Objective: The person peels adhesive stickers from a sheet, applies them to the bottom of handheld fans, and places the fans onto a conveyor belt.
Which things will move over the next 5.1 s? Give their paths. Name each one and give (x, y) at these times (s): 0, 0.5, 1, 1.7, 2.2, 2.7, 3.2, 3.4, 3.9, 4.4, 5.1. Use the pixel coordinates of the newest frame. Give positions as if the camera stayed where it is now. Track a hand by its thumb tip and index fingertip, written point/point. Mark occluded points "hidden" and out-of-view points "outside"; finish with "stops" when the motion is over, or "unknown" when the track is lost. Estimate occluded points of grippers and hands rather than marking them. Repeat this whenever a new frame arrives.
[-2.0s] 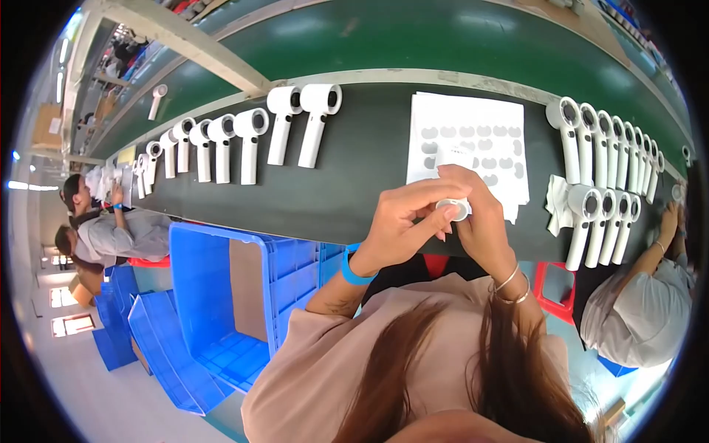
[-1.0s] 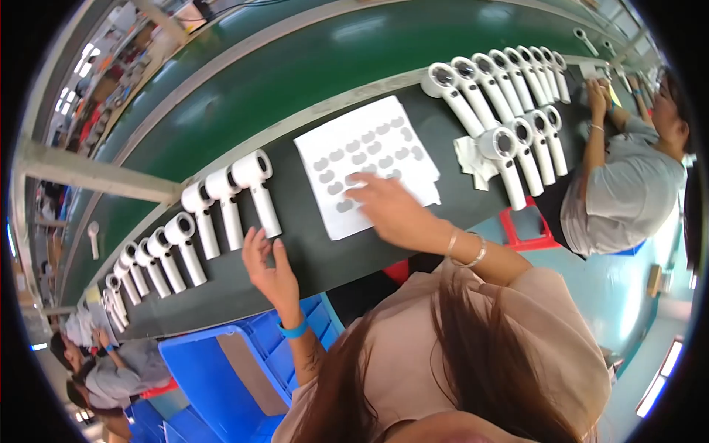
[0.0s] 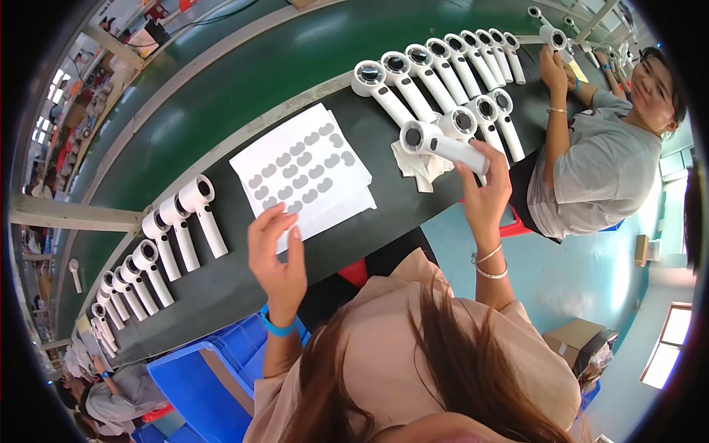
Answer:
white handheld fan: (443, 146) (390, 183) (324, 268) (319, 212) (335, 194) (331, 201) (297, 203) (309, 219) (305, 225) stops
gray oval sticker: hidden hidden hidden (336, 157) (345, 153) (365, 154) (376, 194) (344, 219) (337, 241) (330, 238) (329, 244)
left hand: (292, 230)/(293, 218) (350, 246)/(348, 228) (332, 256)/(322, 233) (307, 175)/(327, 174) (319, 165)/(330, 165) (334, 182)/(334, 176) (317, 218)/(303, 187) (322, 233)/(312, 208) (323, 248)/(312, 223) (325, 258)/(308, 225) (327, 259)/(317, 225)
right hand: (459, 163)/(475, 144) (401, 192)/(410, 162) (345, 210)/(336, 191) (354, 151)/(346, 149) (361, 145)/(360, 139) (376, 147)/(373, 144) (389, 192)/(391, 180) (357, 221)/(358, 205) (349, 241)/(352, 230) (342, 234)/(345, 213) (344, 240)/(354, 210)

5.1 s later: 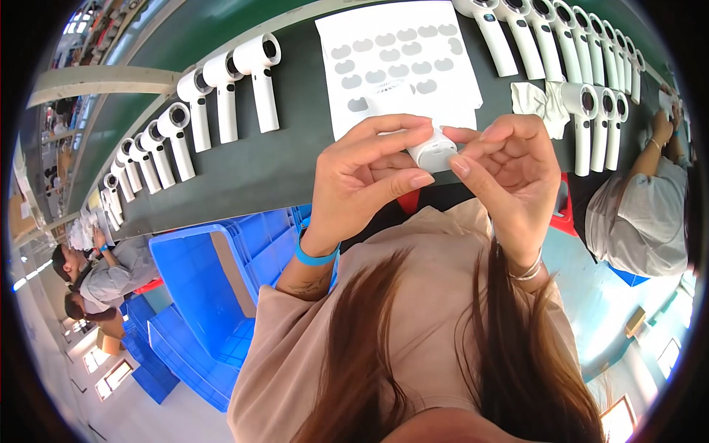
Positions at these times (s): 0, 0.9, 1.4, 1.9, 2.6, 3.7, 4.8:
white handheld fan: (412, 122) (416, 122) (417, 123) (397, 125) (348, 112) (295, 52) (295, 52)
gray oval sticker: (436, 159) (438, 157) (438, 165) (401, 160) hidden hidden hidden
gray oval sticker: hidden hidden hidden hidden hidden (443, 84) (468, 174)
left hand: (422, 176)/(427, 129) (424, 170)/(430, 133) (425, 172)/(431, 139) (389, 160)/(393, 133) (363, 203)/(368, 176) (402, 120)/(402, 87) (477, 73)/(512, 72)
right hand: (458, 163)/(486, 133) (460, 161)/(489, 138) (459, 164)/(483, 143) (433, 150)/(423, 105) (350, 161)/(330, 116) (441, 84)/(445, 79) (474, 175)/(488, 173)

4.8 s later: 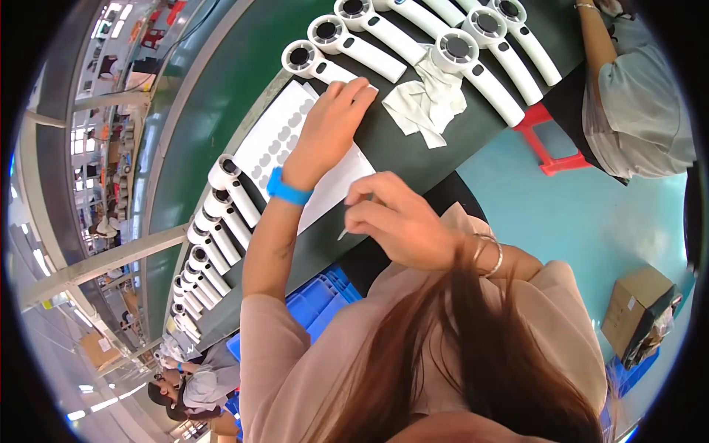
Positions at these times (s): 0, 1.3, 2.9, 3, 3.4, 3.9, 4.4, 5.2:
white handheld fan: (322, 69) (262, 212) (258, 221) (258, 222) (256, 220) (275, 203) (278, 197) (278, 196)
gray oval sticker: (342, 234) (289, 225) (294, 228) (295, 230) (290, 229) (419, 16) outside outside
left hand: (351, 119)/(373, 92) (308, 224)/(278, 204) (302, 237)/(282, 209) (302, 238)/(282, 210) (300, 236)/(281, 208) (287, 233)/(272, 205) (274, 226)/(263, 200) (273, 227)/(264, 200)
right hand: (356, 227)/(358, 222) (299, 222)/(291, 211) (301, 220)/(301, 201) (302, 221)/(302, 202) (298, 222)/(300, 205) (434, 13)/(454, 4) outside outside

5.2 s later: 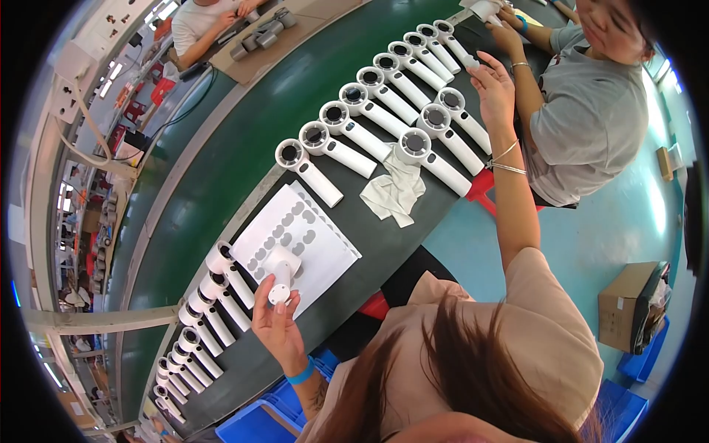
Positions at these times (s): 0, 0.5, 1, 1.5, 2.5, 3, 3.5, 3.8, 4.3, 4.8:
white handheld fan: (281, 275) (281, 274) (280, 274) (279, 273) (283, 274) (284, 278) (281, 278) (283, 302) (283, 299) (277, 293)
gray oval sticker: (471, 62) (474, 62) (476, 62) (463, 58) hidden outside hidden hidden hidden hidden

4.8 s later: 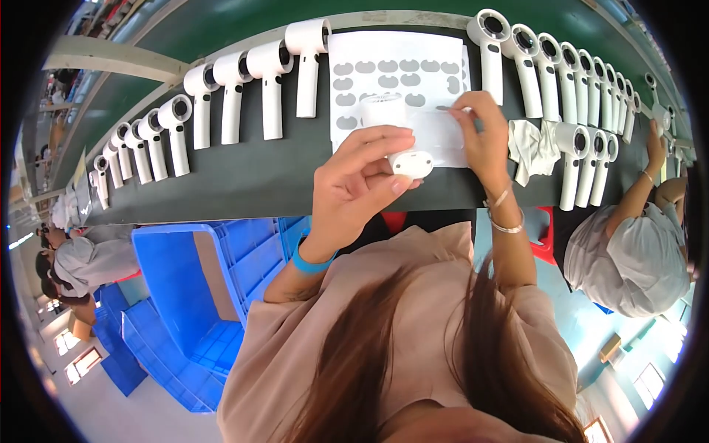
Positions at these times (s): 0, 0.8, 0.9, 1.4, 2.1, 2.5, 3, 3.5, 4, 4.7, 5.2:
gray oval sticker: (445, 109) (431, 168) (429, 170) (427, 172) (427, 171) (426, 171) (425, 170) (424, 172) (434, 178) (429, 180) (428, 175)
left hand: (402, 180)/(410, 140) (414, 186)/(417, 134) (415, 187)/(418, 135) (414, 185)/(419, 139) (410, 180)/(419, 139) (410, 180)/(419, 139) (408, 178)/(418, 139) (407, 175)/(418, 141) (397, 164)/(415, 137) (384, 167)/(405, 141) (404, 177)/(418, 139)
right hand: (459, 110)/(460, 106) (452, 162)/(485, 112) (449, 165)/(481, 116) (446, 168)/(478, 129) (445, 169)/(482, 136) unknown

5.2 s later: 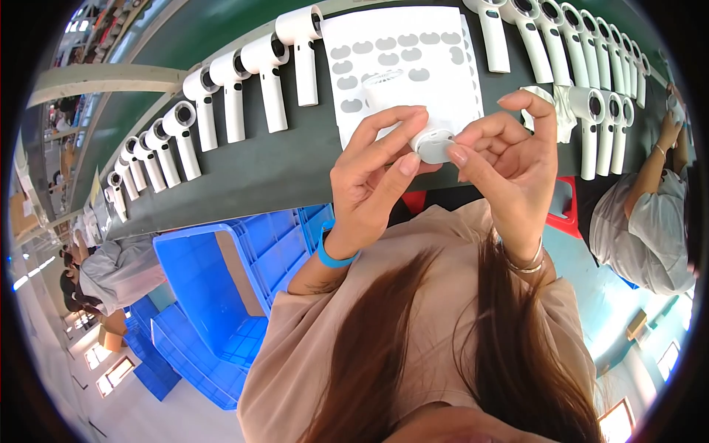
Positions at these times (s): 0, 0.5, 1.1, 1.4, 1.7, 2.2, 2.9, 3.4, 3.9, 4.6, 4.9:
white handheld fan: (407, 112) (406, 113) (411, 111) (412, 112) (415, 112) (411, 115) (351, 122) (335, 115) outside outside outside
gray oval sticker: (435, 151) (435, 150) (435, 150) (434, 152) (437, 153) (443, 158) (370, 135) hidden hidden hidden hidden
left hand: (412, 156)/(423, 113) (417, 158)/(424, 115) (415, 155)/(426, 116) (417, 157)/(426, 119) (421, 159)/(430, 122) (424, 163)/(436, 131) (381, 134)/(390, 114) (422, 174)/(423, 154) (352, 155)/(373, 141) (368, 121)/(368, 103) (412, 101)/(407, 66)
right hand: (454, 151)/(501, 97) (456, 150)/(504, 101) (457, 149)/(505, 104) (455, 150)/(503, 108) (458, 149)/(505, 112) (458, 152)/(485, 112) (391, 146)/(375, 105) (406, 109)/(380, 120) outside (431, 70)/(431, 65) (427, 77)/(431, 74)

